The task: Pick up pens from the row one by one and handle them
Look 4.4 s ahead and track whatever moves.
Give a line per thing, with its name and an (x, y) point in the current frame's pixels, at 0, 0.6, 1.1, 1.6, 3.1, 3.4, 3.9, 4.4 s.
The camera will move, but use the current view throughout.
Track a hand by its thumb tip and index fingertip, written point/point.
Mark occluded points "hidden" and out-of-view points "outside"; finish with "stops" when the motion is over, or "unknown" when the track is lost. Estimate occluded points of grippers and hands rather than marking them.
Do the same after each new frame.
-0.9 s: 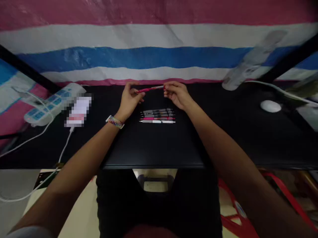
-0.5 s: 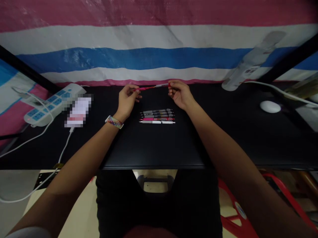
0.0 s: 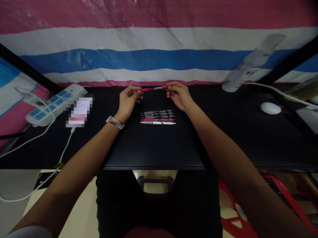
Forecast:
left hand: (140, 91)/(140, 89) (137, 82)/(138, 93) (136, 80)/(137, 97) (135, 80)/(136, 98) (147, 92)/(142, 85) (143, 90)/(139, 85) (143, 88)/(138, 81) (148, 91)/(146, 93)
right hand: (166, 87)/(169, 85) (171, 83)/(173, 84) (170, 82)/(174, 84) (171, 82)/(174, 84) (162, 89)/(165, 89) stops

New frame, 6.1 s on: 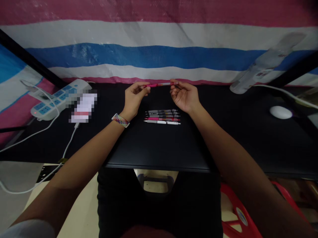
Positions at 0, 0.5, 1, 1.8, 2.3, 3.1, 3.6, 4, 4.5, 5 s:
pink pen: (159, 85) (159, 84) (159, 85) (159, 84) (161, 85) (163, 92) (162, 106) (163, 109) (163, 109) (162, 111)
white pen with grey grip: (162, 122) (162, 122) (162, 122) (162, 122) (162, 122) (162, 122) (162, 122) (162, 122) (162, 122) (161, 130)
left hand: (152, 86)/(148, 85) (150, 86)/(147, 85) (151, 86)/(148, 85) (153, 87)/(149, 86) (155, 88)/(152, 88) (156, 95)/(155, 93) (155, 106)/(156, 106) (155, 107)/(156, 109) (156, 105)/(158, 108) (156, 104)/(160, 106)
right hand: (174, 78)/(171, 81) (176, 77)/(171, 79) (175, 78)/(173, 78) (177, 75)/(172, 78) (180, 76)/(174, 77) (170, 87)/(170, 87) (170, 103)/(168, 104) (170, 105)/(168, 107) (171, 107)/(169, 109) (165, 129)/(164, 130)

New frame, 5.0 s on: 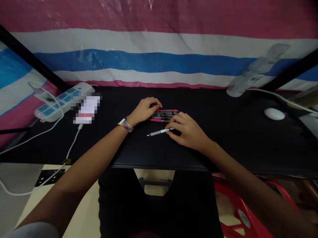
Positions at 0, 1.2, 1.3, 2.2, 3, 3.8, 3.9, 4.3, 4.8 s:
white pen with grey grip: (163, 131) (165, 133) (165, 133) (170, 120) (164, 99) (163, 96) (164, 96) (165, 96) (166, 93)
left hand: (158, 106)/(162, 108) (160, 111)/(164, 113) (160, 111)/(164, 114) (162, 102)/(162, 110) (158, 94)/(153, 107) (158, 94)/(156, 97) (157, 94)/(155, 98) (157, 92)/(152, 99) (150, 92)/(149, 90)
right hand: (167, 130)/(166, 131) (170, 133)/(169, 134) (170, 133)/(169, 134) (178, 122)/(172, 121) (173, 98)/(173, 97) (175, 95)/(175, 95) (175, 94)/(175, 94) (176, 93)/(176, 94) (180, 92)/(180, 92)

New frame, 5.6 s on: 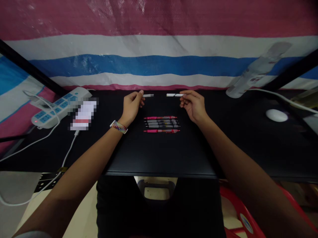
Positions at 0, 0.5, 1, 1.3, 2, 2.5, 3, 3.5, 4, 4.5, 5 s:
white pen with grey grip: (166, 95) (163, 100) (162, 99) (161, 100) (161, 99) (164, 97) stops
left hand: (143, 89)/(143, 100) (154, 98)/(152, 102) (153, 97)/(151, 97) (154, 98)/(152, 95) (154, 101)/(155, 96) (157, 100)/(155, 97) stops
right hand: (181, 95)/(181, 93) (172, 99)/(173, 97) (172, 98)/(173, 97) (172, 99)/(172, 98) (172, 98)/(172, 97) (181, 90)/(169, 90) (182, 91)/(174, 90) (182, 90)/(174, 90) (182, 90)/(173, 90) (181, 90)/(174, 88) (181, 89)/(175, 88)

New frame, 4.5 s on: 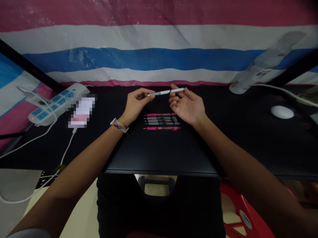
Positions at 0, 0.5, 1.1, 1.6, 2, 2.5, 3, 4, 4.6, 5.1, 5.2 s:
white pen with grey grip: (165, 92) (166, 92) (165, 93) (166, 92) (166, 92) (166, 92) (162, 107) (161, 113) stops
left hand: (157, 96)/(154, 93) (157, 97)/(154, 93) (157, 97)/(154, 93) (157, 97)/(154, 93) (157, 97)/(154, 93) (155, 97)/(153, 94) (156, 106)/(157, 106) (155, 110)/(156, 113) stops
right hand: (182, 86)/(174, 84) (182, 85)/(176, 83) (183, 87)/(177, 83) (184, 86)/(177, 81) (185, 84)/(178, 84) (182, 80)/(172, 88) (168, 104)/(167, 105) (168, 110)/(168, 113) (154, 130)/(159, 132) (153, 132)/(155, 132) (153, 133)/(154, 132)

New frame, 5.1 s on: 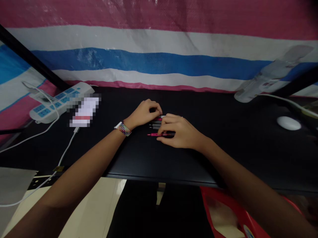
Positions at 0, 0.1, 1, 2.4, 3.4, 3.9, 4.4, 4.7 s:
pink pen: (163, 135) (163, 137) (172, 111) (169, 99) (167, 95) (167, 95) (168, 99) (166, 99)
left hand: (159, 112)/(161, 116) (159, 112)/(161, 116) (167, 106)/(164, 110) (163, 98)/(157, 102) (152, 95)/(152, 92) (152, 94)/(151, 92) (158, 96)/(156, 102) (157, 93)/(151, 107)
right hand: (157, 136)/(159, 136) (157, 137)/(158, 136) (169, 111)/(169, 111) (176, 100)/(179, 97) (188, 97)/(187, 94) (190, 96)/(189, 94) (181, 98)/(181, 97) (178, 99)/(179, 98)

